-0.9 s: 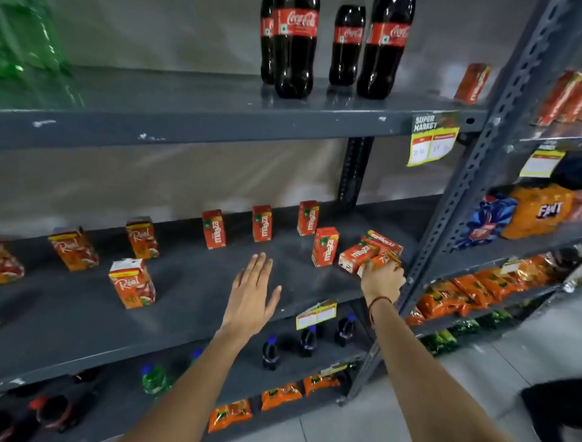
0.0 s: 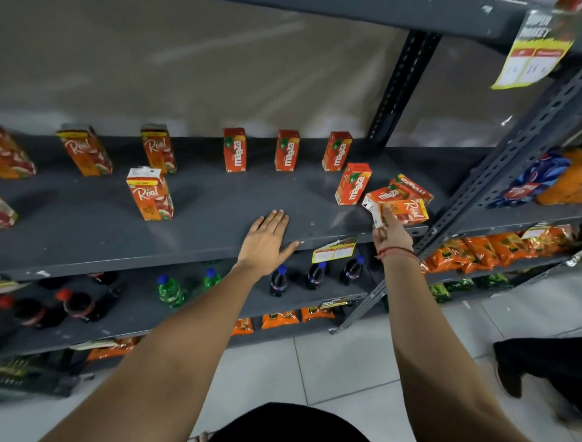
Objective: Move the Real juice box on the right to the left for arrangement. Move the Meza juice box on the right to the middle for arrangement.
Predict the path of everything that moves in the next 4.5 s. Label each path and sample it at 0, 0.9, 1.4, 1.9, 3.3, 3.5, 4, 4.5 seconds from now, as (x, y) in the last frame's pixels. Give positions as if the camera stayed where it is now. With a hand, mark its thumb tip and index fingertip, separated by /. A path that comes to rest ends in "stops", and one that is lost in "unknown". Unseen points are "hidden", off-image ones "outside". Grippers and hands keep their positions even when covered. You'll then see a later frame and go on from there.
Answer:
orange Real juice box: (402, 212) (77, 201) (72, 199) stops
red Maaza juice box: (382, 197) (382, 197) (382, 197) (382, 197) (342, 185) (312, 178) (307, 183) (307, 183)
left hand: (296, 240)/(285, 213) (95, 272)/(80, 249) (89, 270)/(81, 248) (214, 244)/(215, 232) (290, 244)/(277, 220) (289, 244)/(278, 219) (288, 244)/(275, 223) (292, 239)/(274, 223)
right hand: (383, 203)/(383, 219) (64, 225)/(84, 201) (82, 229)/(97, 204) (241, 208)/(242, 203) (327, 198)/(342, 184) (303, 195)/(315, 175) (337, 198)/(340, 193) (417, 189)/(420, 193)

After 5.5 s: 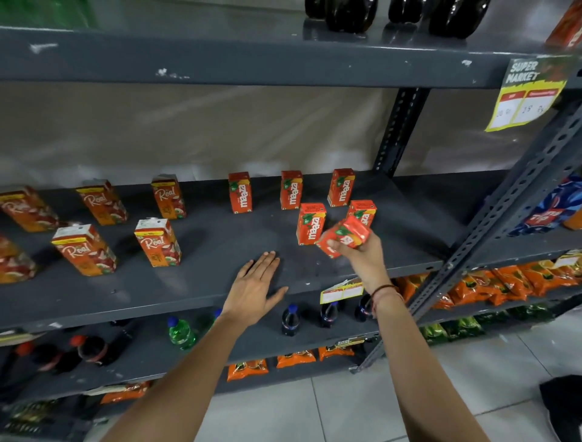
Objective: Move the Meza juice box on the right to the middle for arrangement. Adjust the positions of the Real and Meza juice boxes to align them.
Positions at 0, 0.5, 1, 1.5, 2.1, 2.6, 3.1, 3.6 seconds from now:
red Maaza juice box: (311, 223) (253, 233) stops
red Maaza juice box: (343, 237) (251, 233) stops
left hand: (285, 286)/(274, 262) (254, 288)/(246, 267) (258, 258)/(240, 233) (257, 254)/(246, 239) (257, 255)/(246, 239) (252, 260)/(236, 236) (89, 286)/(84, 283) (104, 275)/(90, 252)
right hand: (328, 243)/(341, 231) (243, 243)/(253, 220) (306, 253)/(326, 225) (300, 248)/(308, 229) (299, 250)/(307, 230) (302, 254)/(315, 238) (173, 279)/(191, 255) (155, 268)/(169, 244)

